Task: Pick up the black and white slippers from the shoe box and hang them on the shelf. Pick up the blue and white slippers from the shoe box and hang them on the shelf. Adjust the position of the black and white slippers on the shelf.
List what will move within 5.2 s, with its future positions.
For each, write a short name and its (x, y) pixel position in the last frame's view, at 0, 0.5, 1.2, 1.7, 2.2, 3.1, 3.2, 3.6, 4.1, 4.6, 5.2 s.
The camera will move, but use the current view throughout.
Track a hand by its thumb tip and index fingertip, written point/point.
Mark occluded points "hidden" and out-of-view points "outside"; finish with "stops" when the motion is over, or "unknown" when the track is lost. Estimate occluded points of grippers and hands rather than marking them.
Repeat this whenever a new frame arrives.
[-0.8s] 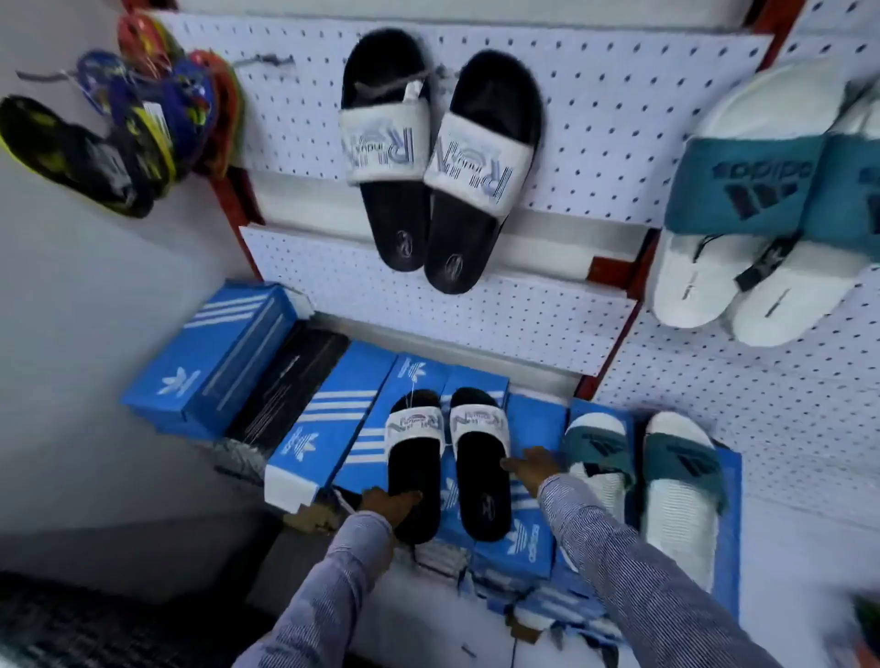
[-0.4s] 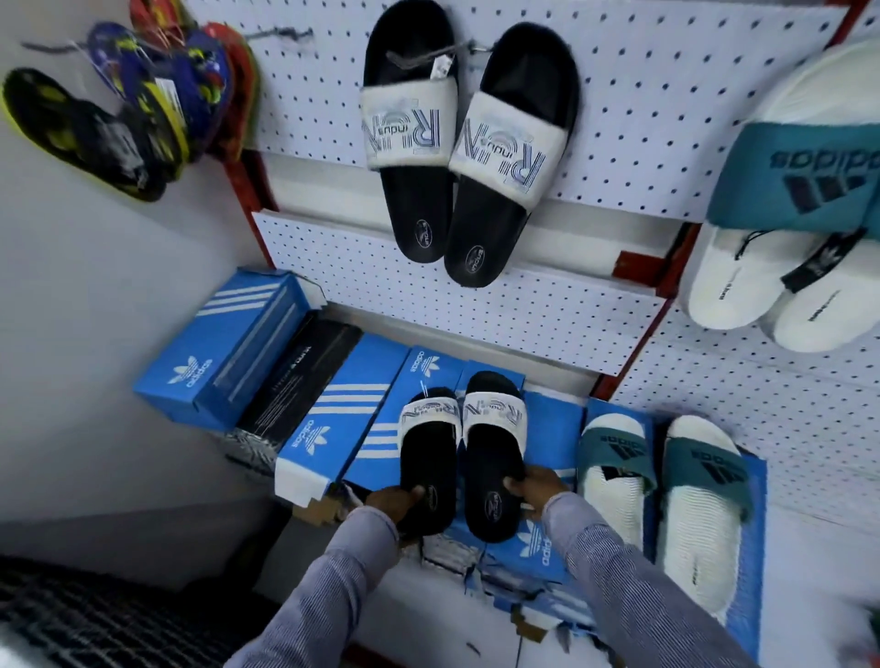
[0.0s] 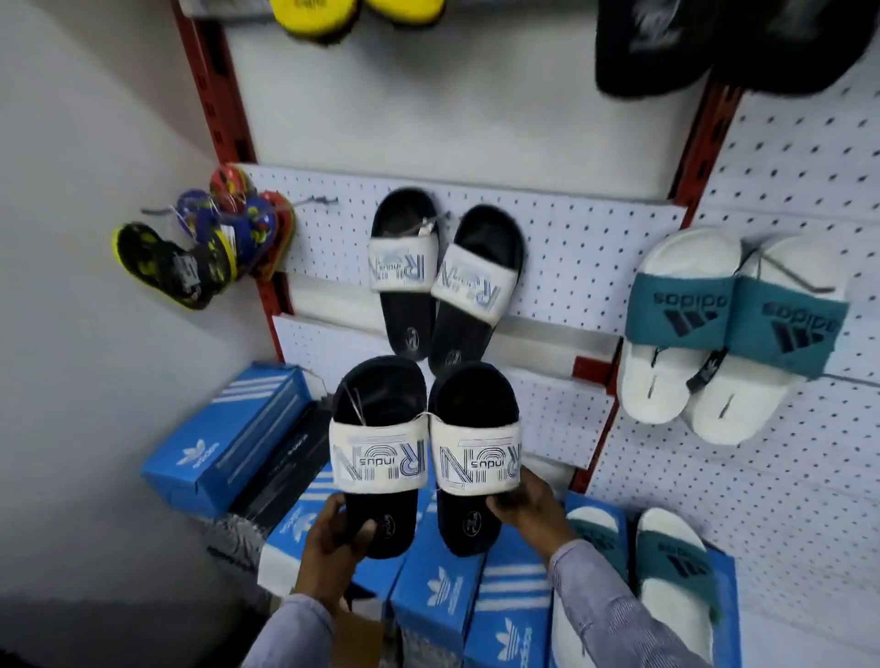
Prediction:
pair of black and white slippers: (426, 455) (397, 271) (423, 302) stops
pair of teal-blue and white slippers: (638, 585) (638, 585) (638, 585) (632, 601) (629, 605) (750, 332) (778, 320) (721, 368) (746, 362) (746, 369) (729, 376)
left hand: (366, 538)/(365, 509) (330, 333)/(321, 325) (369, 361)/(354, 334) (565, 586)/(552, 556) (591, 641)/(562, 625) (648, 394)/(640, 373) (658, 378)/(642, 348) (648, 406)/(646, 378) (743, 354)/(680, 293) (635, 355)/(607, 294) (414, 328)/(390, 286)
right hand: (488, 505)/(484, 474) (465, 334)/(480, 311) (476, 371)/(491, 339) (651, 621)/(671, 596) outside (831, 438)/(823, 425) (846, 425)/(864, 428) (783, 441)/(795, 427) (788, 369)/(875, 319) (723, 379)/(823, 325) (438, 347)/(449, 297)

